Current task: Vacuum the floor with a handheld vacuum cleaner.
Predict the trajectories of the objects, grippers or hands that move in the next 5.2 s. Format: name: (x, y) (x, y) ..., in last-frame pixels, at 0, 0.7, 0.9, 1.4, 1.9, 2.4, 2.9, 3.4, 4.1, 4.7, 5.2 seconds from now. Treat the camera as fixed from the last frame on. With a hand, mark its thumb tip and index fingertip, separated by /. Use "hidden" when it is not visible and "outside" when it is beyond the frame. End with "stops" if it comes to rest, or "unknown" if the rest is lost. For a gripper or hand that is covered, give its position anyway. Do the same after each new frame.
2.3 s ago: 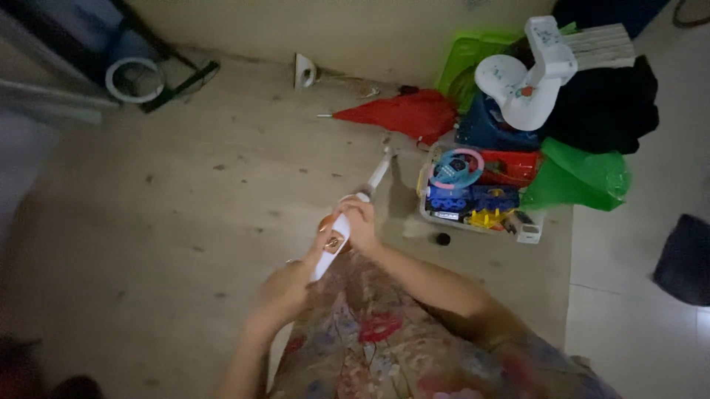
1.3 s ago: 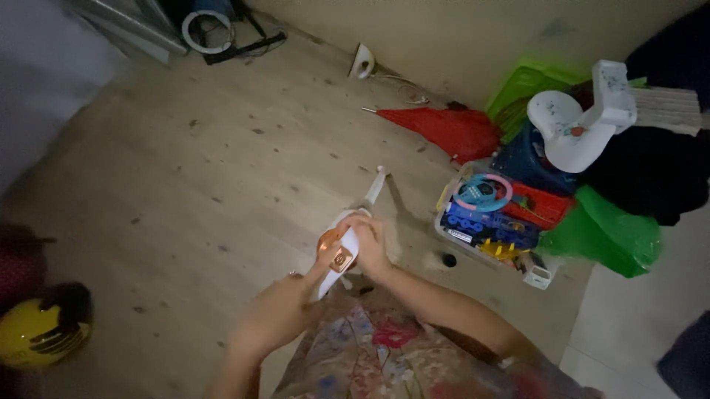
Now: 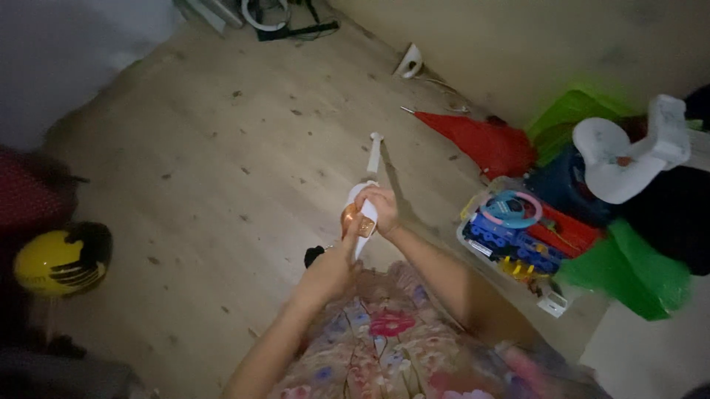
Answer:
white and copper handheld vacuum cleaner: (364, 208) (330, 186) (327, 168) (300, 133) (269, 125) (261, 121) (223, 154) (243, 134) (238, 145) (253, 186) (292, 149)
left hand: (358, 265)/(356, 213) (330, 246)/(322, 195) (332, 224)/(317, 177) (301, 157)/(287, 131) (262, 141)/(257, 170) (259, 138)/(253, 141) (212, 171)/(213, 190) (246, 151)/(235, 153) (242, 160)/(232, 166) (261, 206)/(259, 224) (309, 167)/(293, 178)
right hand: (368, 196)/(361, 207) (334, 178)/(334, 191) (329, 157)/(327, 174) (309, 125)/(306, 140) (274, 120)/(270, 135) (265, 112)/(266, 130) (227, 143)/(228, 159) (238, 135)/(247, 137) (237, 140)/(243, 151) (248, 175)/(253, 190) (288, 142)/(293, 154)

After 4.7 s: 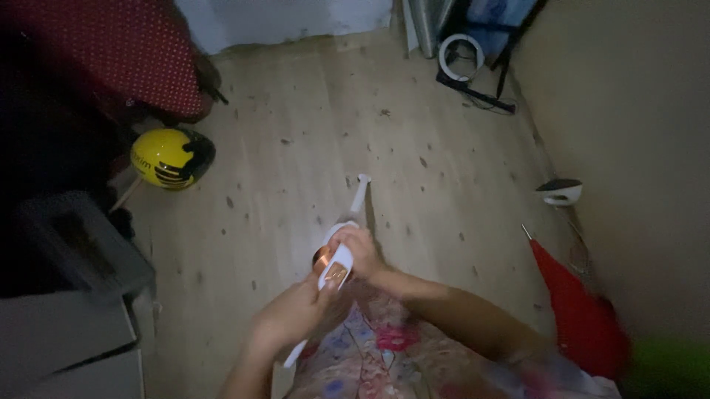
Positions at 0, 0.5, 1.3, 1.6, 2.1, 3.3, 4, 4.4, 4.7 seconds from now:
white and copper handheld vacuum cleaner: (338, 249) (393, 229) (393, 229) (383, 259) (391, 247) (312, 292) (311, 278) (293, 331) (306, 294)
left hand: (332, 281)/(318, 285) (395, 259)/(374, 253) (419, 281)/(393, 248) (400, 320)/(369, 269) (410, 293)/(386, 253) (309, 334)/(305, 339) (310, 316)/(303, 323) (289, 380)/(286, 396) (308, 329)/(302, 333)
right hand: (341, 238)/(336, 248) (394, 221)/(390, 231) (384, 222)/(387, 225) (376, 235)/(373, 250) (385, 240)/(390, 241) (306, 286)/(308, 284) (303, 276)/(306, 278) (283, 324)/(285, 328) (298, 295)/(300, 292)

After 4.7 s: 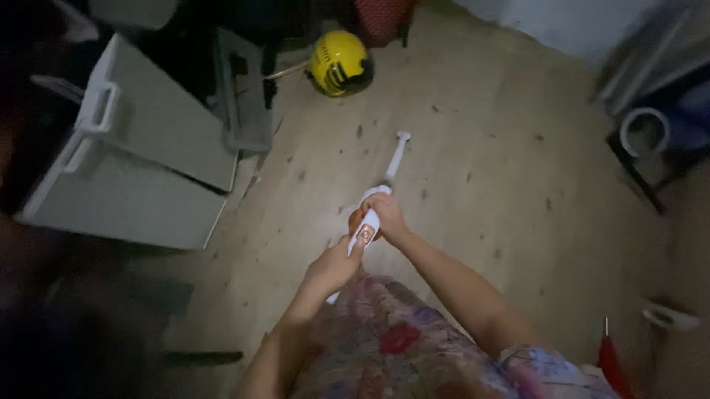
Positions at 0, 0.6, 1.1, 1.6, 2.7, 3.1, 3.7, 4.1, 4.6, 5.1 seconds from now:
white and copper handheld vacuum cleaner: (372, 214) (336, 248) (346, 216) (338, 203) (304, 252) (274, 272) (285, 266) (243, 266) (223, 269) (244, 245)
left hand: (360, 240)/(350, 243) (322, 283)/(312, 299) (337, 241)/(326, 243) (330, 226)/(322, 224) (301, 281)/(291, 269) (263, 299)/(269, 296) (276, 295)/(267, 278) (229, 294)/(227, 274) (202, 298)/(209, 273) (228, 271)/(221, 244)
right hand: (363, 212)/(365, 211) (332, 237)/(329, 247) (339, 212)/(341, 215) (330, 198)/(336, 204) (298, 243)/(303, 245) (271, 254)/(277, 264) (281, 259)/(285, 258) (240, 256)/(246, 258) (226, 245)/(229, 257) (245, 223)/(249, 235)

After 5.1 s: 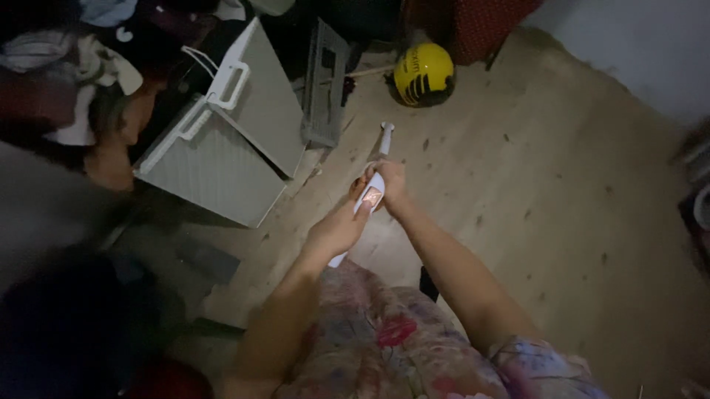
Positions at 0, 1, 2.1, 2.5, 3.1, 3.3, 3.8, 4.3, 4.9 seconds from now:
white and copper handheld vacuum cleaner: (374, 185) (402, 195) (537, 276) (593, 332) (644, 334) (655, 358) (685, 365) (676, 378) outside
left hand: (369, 201)/(360, 176) (389, 208)/(366, 217) (529, 298)/(492, 294) (599, 352)/(542, 334) (654, 357)/(594, 336) (671, 381)/(610, 345) (708, 390)/(654, 359) (690, 396)/(630, 360) outside
right hand: (374, 166)/(370, 180) (399, 183)/(403, 184) (536, 258)/(530, 260) (596, 311)/(584, 310) (657, 316)/(630, 311) (669, 339)/(639, 336) (698, 349)/(673, 341) (690, 365)/(665, 358) outside

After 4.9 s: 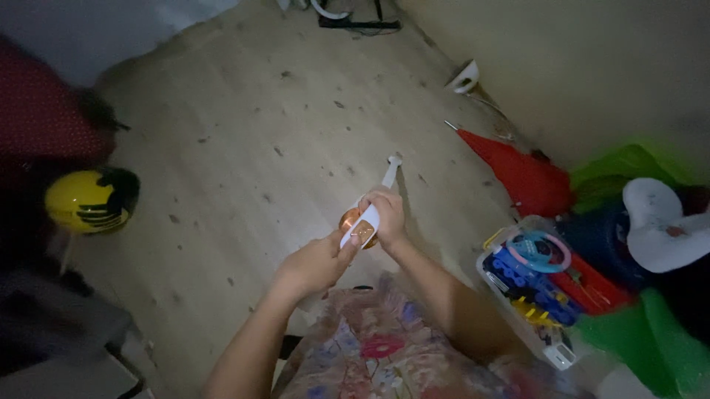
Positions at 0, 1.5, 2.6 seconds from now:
white and copper handheld vacuum cleaner: (368, 218) (426, 195) (444, 228)
left hand: (356, 238)/(344, 227) (418, 209)/(398, 213) (429, 239)/(408, 238)
right hand: (371, 197)/(367, 210) (433, 178)/(423, 187) (454, 216)/(439, 220)

